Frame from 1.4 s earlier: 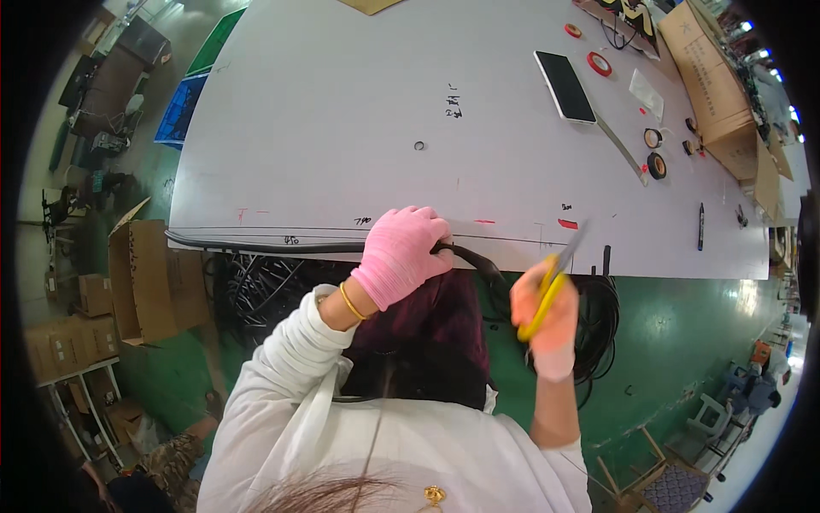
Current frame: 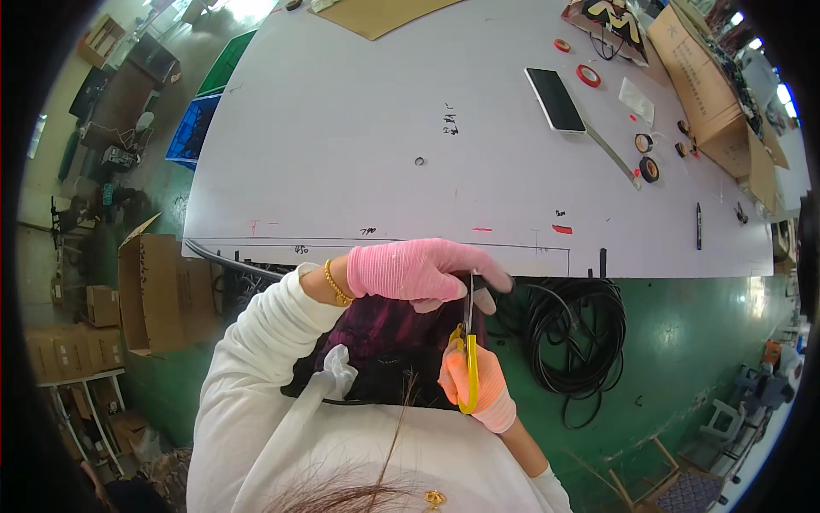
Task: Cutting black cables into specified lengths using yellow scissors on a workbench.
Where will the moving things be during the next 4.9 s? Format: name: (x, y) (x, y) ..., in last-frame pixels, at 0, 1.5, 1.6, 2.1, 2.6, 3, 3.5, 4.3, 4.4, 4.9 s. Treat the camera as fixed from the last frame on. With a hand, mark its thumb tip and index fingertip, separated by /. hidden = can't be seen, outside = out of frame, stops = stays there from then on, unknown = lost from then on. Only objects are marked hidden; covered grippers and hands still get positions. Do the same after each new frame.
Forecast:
yellow-handled scissors: (469, 344) (348, 281) (366, 285) (359, 258) (358, 237) (352, 237) (352, 242) (486, 250) stops
long black cable: (502, 285) (264, 261) (237, 264) (267, 238) (272, 232) (270, 233) (271, 239) (332, 254) (335, 256) (340, 259)
left hand: (449, 293)/(490, 279) (218, 259)/(223, 249) (181, 261)/(185, 246) (227, 223)/(216, 221) (232, 215)/(229, 228) (231, 215)/(228, 229) (233, 221)/(228, 235) (214, 228)/(201, 242) stops
right hand: (446, 350)/(445, 366) (337, 296)/(334, 284) (350, 298)/(347, 287) (368, 261)/(350, 249) (355, 254)/(353, 235) (349, 256)/(350, 235) (351, 261)/(349, 240) (480, 264)/(492, 261) (479, 264)/(493, 256) (483, 264)/(494, 248)

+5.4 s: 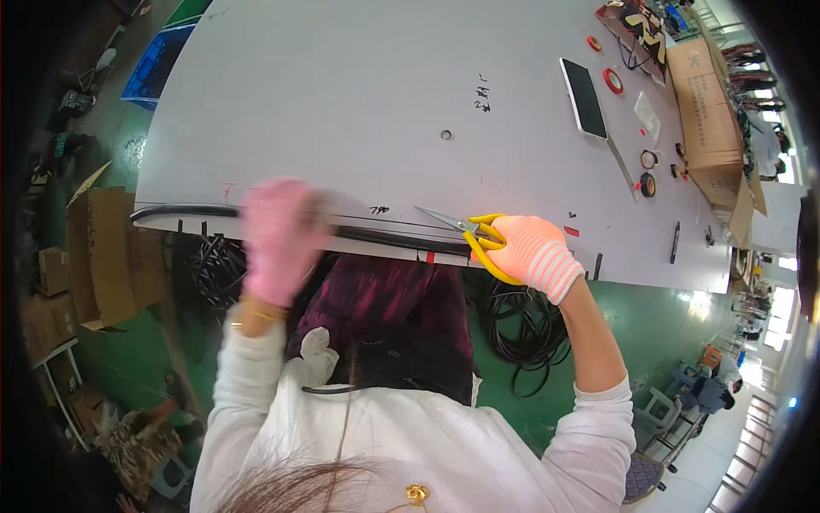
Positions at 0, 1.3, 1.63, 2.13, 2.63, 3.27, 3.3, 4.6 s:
yellow-handled scissors: (477, 233) (480, 358) (470, 345) (472, 348) (470, 356) (494, 314) (492, 314) (310, 196)
long black cable: (352, 233) (499, 277) (513, 294) (511, 295) (521, 324) (475, 271) (472, 271) (234, 192)
left hand: (314, 215)/(311, 197) (467, 287)/(458, 276) (475, 304)/(469, 296) (467, 301)/(467, 289) (475, 324)/(509, 311) (179, 266)/(167, 244) (176, 266)/(160, 244) (199, 167)/(192, 188)
right hand: (481, 245)/(497, 242) (459, 378)/(455, 358) (454, 359)/(440, 346) (453, 358)/(442, 360) (445, 368)/(444, 374) (505, 284)/(482, 282) (501, 282)/(476, 281) (305, 213)/(293, 190)

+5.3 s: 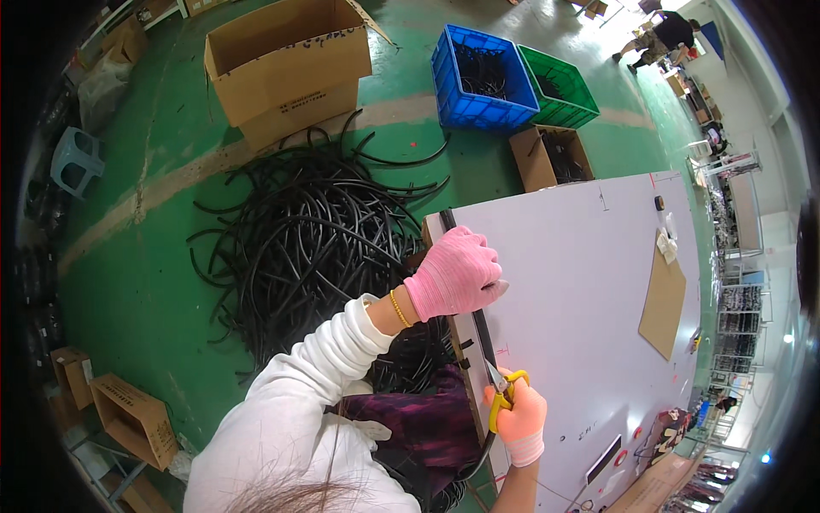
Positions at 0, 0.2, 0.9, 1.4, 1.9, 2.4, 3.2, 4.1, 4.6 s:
yellow-handled scissors: (504, 390) (500, 388) (486, 471) (510, 486) (501, 475) (504, 468) (505, 466) outside outside
long black cable: (483, 333) (480, 330) (473, 372) (485, 413) (476, 407) (467, 406) (489, 427) outside outside
left hand: (500, 286)/(476, 284) (496, 283)/(474, 281) (471, 270)/(463, 269) (464, 235)/(448, 230) (457, 230)/(440, 224) (477, 277)/(475, 276) (492, 475)/(503, 467) (489, 509)/(489, 503) (488, 509)/(488, 503)
right hand: (492, 390)/(500, 373) (490, 388)/(497, 372) (473, 467)/(481, 467) (502, 490)/(502, 492) (497, 481)/(501, 475) (500, 476)/(504, 472) (502, 477)/(499, 479) outside/(432, 506) (437, 512)/(423, 505)

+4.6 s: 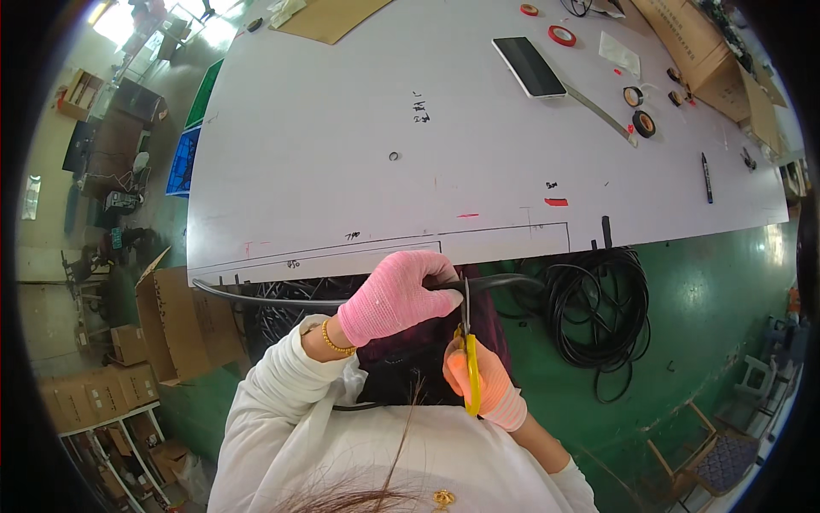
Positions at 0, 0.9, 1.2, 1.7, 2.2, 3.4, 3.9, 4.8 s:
yellow-handled scissors: (469, 348) (470, 334) (432, 341) (366, 302) (380, 256) (344, 238) (341, 242) (342, 269)
long black cable: (489, 281) (436, 316) (415, 294) (227, 295) (296, 242) (268, 250) (269, 251) (269, 268)
left hand: (448, 297)/(445, 292) (364, 331)/(409, 297) (257, 319)/(234, 279) (216, 295)/(246, 306) (211, 260)/(195, 256) (225, 238)/(224, 258) (227, 239)/(225, 259) (233, 250)/(226, 263)
right hand: (440, 356)/(445, 359) (467, 341)/(469, 320) (393, 349)/(400, 321) (356, 316)/(335, 290) (377, 268)/(361, 250) (345, 248)/(332, 235) (342, 249)/(332, 239) (331, 280)/(332, 266)

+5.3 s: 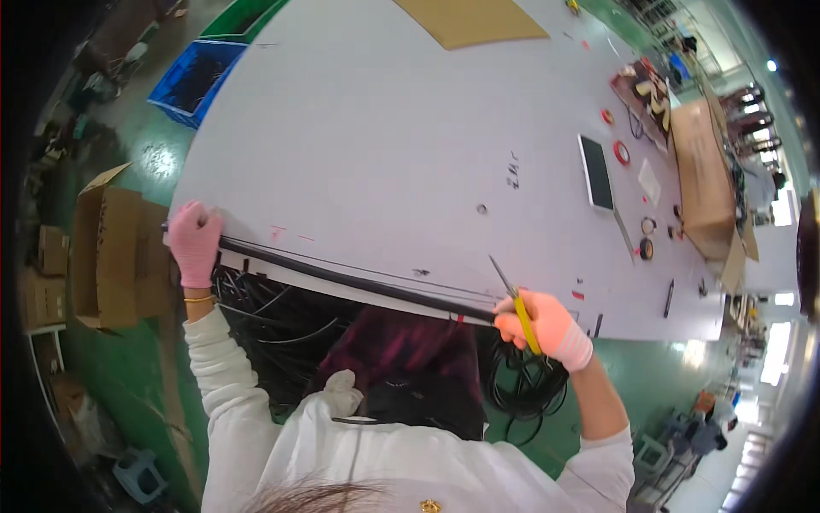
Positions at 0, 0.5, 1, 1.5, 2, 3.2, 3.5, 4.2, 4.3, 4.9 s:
yellow-handled scissors: (516, 304) (506, 303) (498, 300) (495, 294) (486, 290) (484, 384) (487, 389) (545, 397) (525, 377) (467, 358)
long black cable: (352, 282) (368, 288) (370, 290) (415, 296) (388, 282) (533, 345) (530, 345) (538, 370) (522, 364) (421, 336)
cut black cable piece: hidden hidden hidden hidden hidden (373, 319) (368, 319) (324, 310) (314, 321) hidden
left hand: (212, 213)/(199, 227) (209, 213)/(195, 231) (210, 211)/(194, 230) (391, 278)/(387, 269) (478, 316)/(474, 301) (501, 349)/(496, 341) (495, 349)/(494, 340) (504, 369)/(525, 360) (510, 375)/(528, 366) (432, 374)/(450, 343)
right hand: (501, 319)/(498, 315) (502, 315)/(512, 308) (508, 314)/(518, 300) (504, 309)/(518, 300) (497, 306)/(510, 295) (471, 391)/(456, 386) (474, 396)/(459, 393) (524, 384)/(535, 362) (510, 372)/(527, 351) (446, 353)/(448, 335)

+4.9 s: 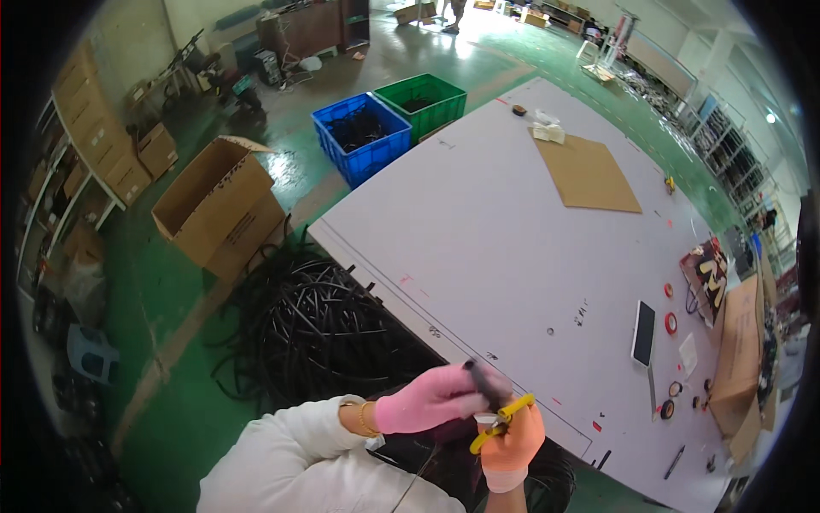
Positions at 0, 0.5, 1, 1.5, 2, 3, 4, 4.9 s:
yellow-handled scissors: (501, 421) (487, 374) (479, 340) (474, 339) (471, 339) (548, 419) (534, 401) (528, 392)
long black cable: (482, 382) (406, 286) (412, 283) (408, 287) (407, 288) (443, 342) (446, 349) (460, 351)
left hand: (483, 403)/(506, 386) (352, 243)/(363, 234) (398, 244)/(381, 251) (390, 238)/(374, 248) (388, 239)/(372, 248) (350, 231)/(338, 231) (346, 227)/(331, 228) (510, 409)/(515, 393)
right hand: (485, 413)/(497, 395) (493, 376)/(479, 351) (468, 346)/(467, 327) (463, 346)/(462, 326) (462, 346)/(461, 326) (537, 425)/(538, 426) (538, 410)/(547, 416) (529, 405)/(540, 411)

